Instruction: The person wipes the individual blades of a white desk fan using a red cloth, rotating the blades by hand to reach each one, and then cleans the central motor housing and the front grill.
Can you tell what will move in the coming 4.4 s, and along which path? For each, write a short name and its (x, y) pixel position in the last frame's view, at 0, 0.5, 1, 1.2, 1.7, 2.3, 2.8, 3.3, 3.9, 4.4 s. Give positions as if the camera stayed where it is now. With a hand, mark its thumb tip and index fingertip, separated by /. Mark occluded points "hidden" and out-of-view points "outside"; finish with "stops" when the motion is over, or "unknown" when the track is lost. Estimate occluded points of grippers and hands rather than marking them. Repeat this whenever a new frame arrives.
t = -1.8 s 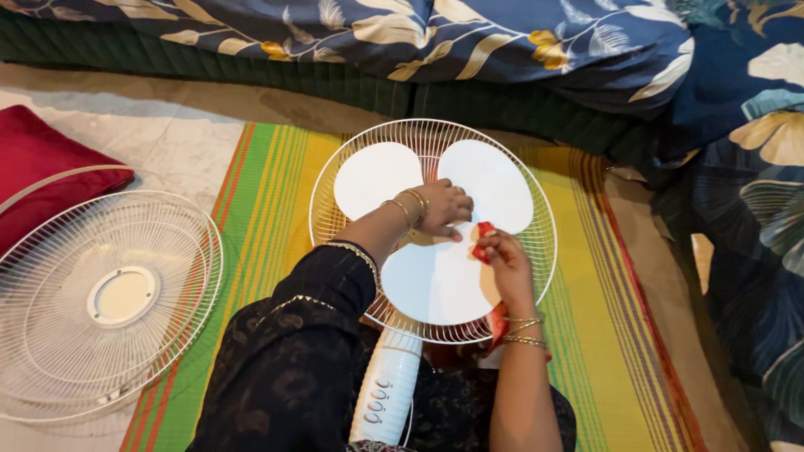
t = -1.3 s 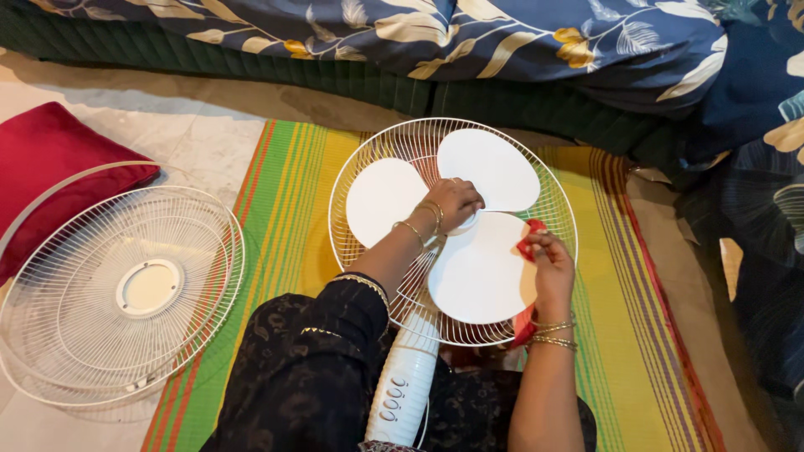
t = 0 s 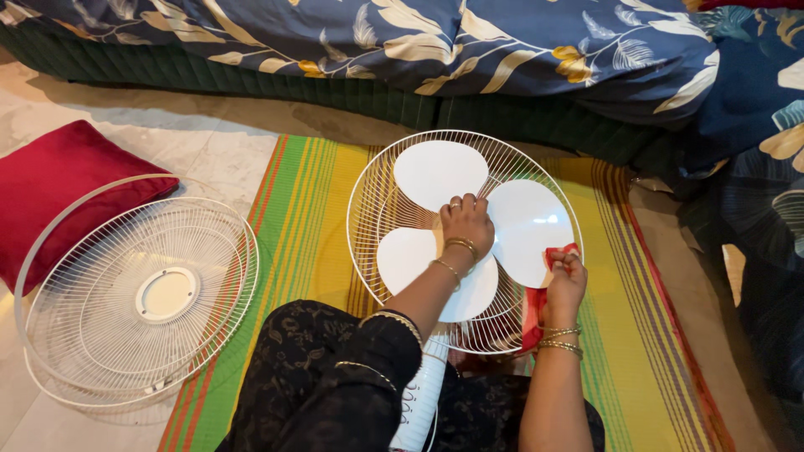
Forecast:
red cloth: (543, 289) (539, 291) (545, 261) (521, 245) (554, 306) (556, 304) (556, 326) (564, 356) (546, 264) (544, 257)
left hand: (486, 218)/(483, 203) (484, 222)/(477, 212) (483, 215)/(472, 205) (485, 215)/(477, 205) (488, 219)/(480, 209) (489, 222)/(483, 208) (488, 223)/(482, 211) (478, 214)/(476, 205) (455, 221)/(456, 214) (469, 224)/(467, 222)
right hand: (557, 261)/(552, 257) (552, 263)/(548, 259) (556, 254)/(552, 246) (521, 254)/(515, 242) (495, 226)/(499, 223) (501, 225)/(503, 238) (508, 237)/(507, 249) (537, 257)/(533, 264) (550, 263)/(545, 264) (551, 258)/(545, 257)

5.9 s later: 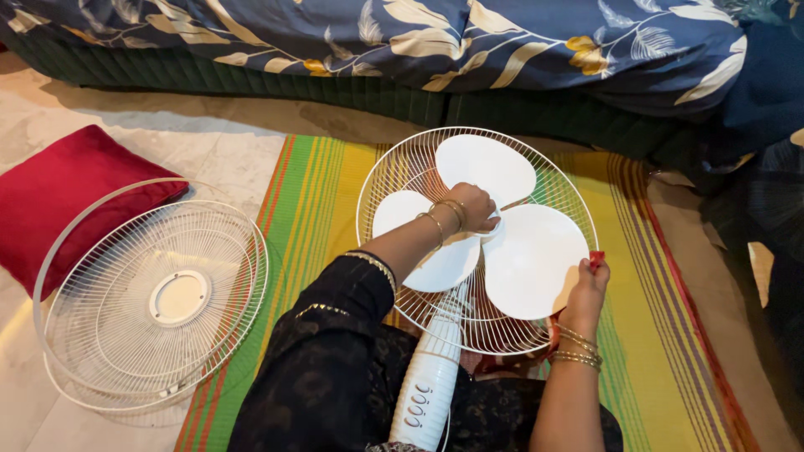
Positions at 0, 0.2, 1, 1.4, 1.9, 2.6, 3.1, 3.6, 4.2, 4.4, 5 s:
red cloth: (595, 261) (596, 260) (561, 289) (557, 260) (538, 248) (527, 270) (522, 259) (523, 264) (526, 275) stops
left hand: (498, 221)/(478, 216) (495, 218)/(476, 217) (495, 208)/(481, 218) (477, 216)/(477, 220) (493, 215)/(478, 216) outside outside/(646, 408) (440, 268)/(422, 240) (439, 274)/(413, 239) (443, 277)/(419, 240) (438, 275)/(419, 241)
right hand: (585, 262)/(590, 253) (583, 261)/(592, 251) (575, 261)/(584, 252) (553, 261)/(548, 254) (544, 257)/(539, 247) (510, 270)/(512, 254) (509, 268)/(510, 250) (513, 269)/(514, 252) (513, 277)/(519, 273) stops

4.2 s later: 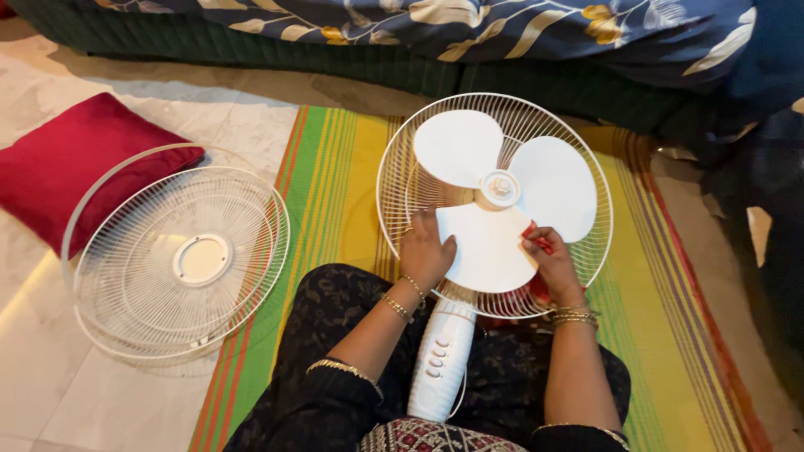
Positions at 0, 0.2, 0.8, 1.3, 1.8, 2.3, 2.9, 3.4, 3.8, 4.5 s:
red cloth: (536, 241) (542, 246) (540, 246) (553, 241) (562, 239) (575, 230) (590, 232) (592, 239) (591, 237) (595, 230)
left hand: (454, 238)/(430, 204) (457, 241)/(436, 205) (454, 238)/(436, 206) (449, 237)/(436, 229) (454, 241)/(441, 248) (474, 269)/(450, 271) (486, 287)/(463, 275) (497, 276)/(475, 278) (524, 239)/(529, 222) (514, 202)/(518, 188)
right hand: (524, 243)/(530, 239) (529, 245)/(535, 242) (528, 244)/(534, 241) (540, 243)/(550, 238) (551, 238)/(558, 237) (572, 238)/(578, 236) (587, 239)/(591, 238) (585, 240)/(592, 238) (582, 237)/(589, 235) (583, 232)/(594, 228)

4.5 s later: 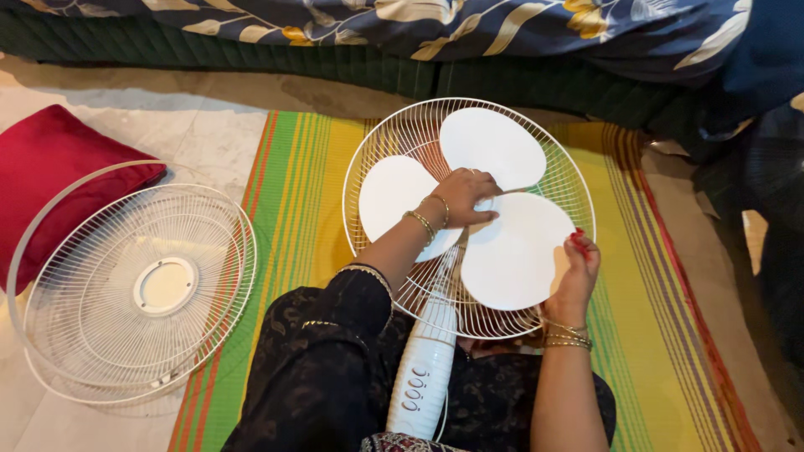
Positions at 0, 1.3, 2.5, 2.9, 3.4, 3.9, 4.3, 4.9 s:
red cloth: (579, 240) (580, 261) (538, 240) (547, 242) (539, 244) (526, 244) (561, 288) (562, 307)
left hand: (494, 214)/(498, 198) (512, 201)/(498, 189) (515, 202)/(508, 188) (516, 205)/(506, 199) (515, 189)/(503, 202) (516, 180)/(512, 192) (514, 187)/(513, 188) (513, 182)/(502, 194)
right hand: (568, 243)/(578, 238) (570, 255)/(587, 248) (544, 244)/(542, 240) (571, 239)/(546, 224) (562, 237)/(537, 221) (532, 243)/(531, 237) (492, 225)/(497, 222) (500, 237)/(506, 232)

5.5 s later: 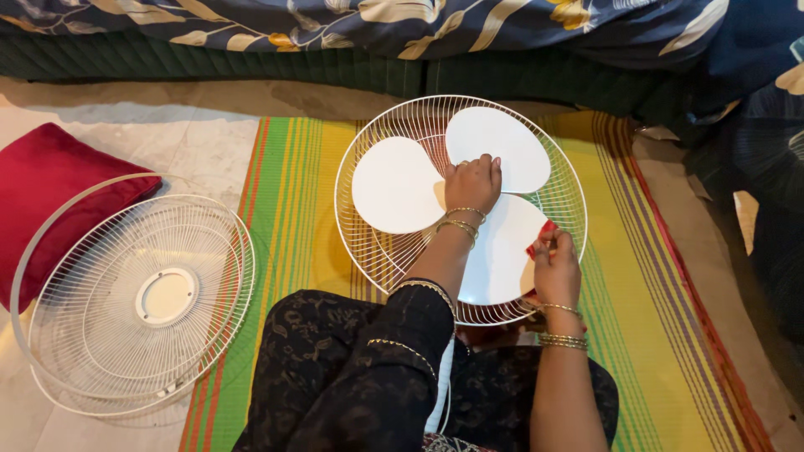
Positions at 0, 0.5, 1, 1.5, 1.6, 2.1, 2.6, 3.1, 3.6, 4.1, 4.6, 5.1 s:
white desk fan: (461, 221) (459, 217) (461, 221) (462, 221) (464, 224) (466, 224) (463, 222) (465, 224) (462, 226) (456, 221) (475, 227) (473, 238)
red cloth: (543, 239) (541, 234) (560, 234) (556, 239) (542, 250) (529, 257) (552, 232) (549, 279) (533, 279) (527, 301) (544, 323) (534, 366)
left hand: (498, 162)/(490, 172) (476, 213)/(490, 182) (484, 209)/(488, 181) (492, 197)/(478, 169) (494, 195)/(477, 168) (495, 196)/(473, 171) (480, 191)/(466, 168) (486, 195)/(478, 172) (487, 201)/(476, 176) (471, 233)/(457, 196) (457, 323)/(449, 301) (452, 348)/(457, 312)
right hand: (536, 242)/(547, 239) (536, 236)/(545, 233) (550, 237)/(561, 233) (549, 239)/(557, 235) (546, 241)/(553, 238) (529, 247)/(533, 244) (549, 230)/(575, 215) (477, 232)/(489, 200) (437, 272)/(464, 235) (428, 307)/(439, 275) (465, 314)/(467, 302) (510, 376)/(507, 356)

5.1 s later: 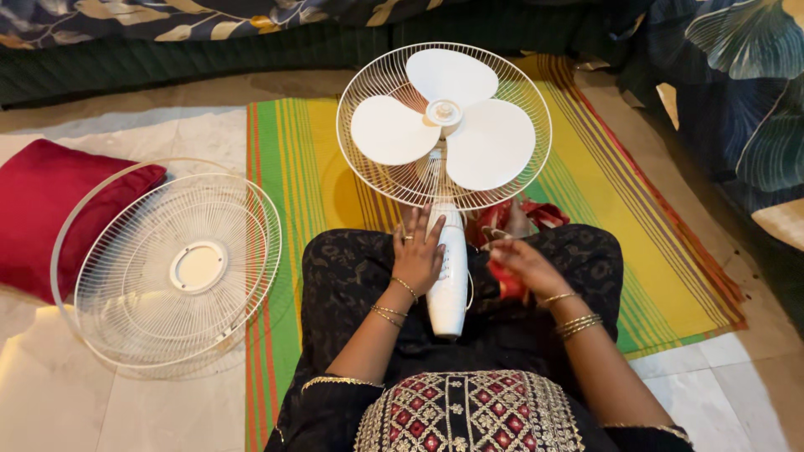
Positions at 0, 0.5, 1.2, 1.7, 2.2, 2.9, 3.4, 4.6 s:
white desk fan: (443, 148) (453, 148) (450, 173) (427, 145) (429, 128) (429, 169) (439, 172) (436, 214)
red cloth: (513, 245) (497, 264) (507, 272) (496, 212) (513, 197) (505, 178) stops
left hand: (442, 249)/(441, 216) (437, 260)/(425, 248) (455, 209)/(444, 187) (453, 162)/(412, 130) (443, 197)/(405, 130) (436, 201)/(406, 168) (440, 199)/(421, 164) (427, 254)/(424, 224)
right hand: (494, 253)/(489, 246) (442, 325)/(463, 254) (470, 249)/(479, 194) (455, 167)/(459, 118) (510, 135)/(504, 128) (451, 201)/(452, 171) (445, 217)/(445, 188) (459, 256)/(450, 233)

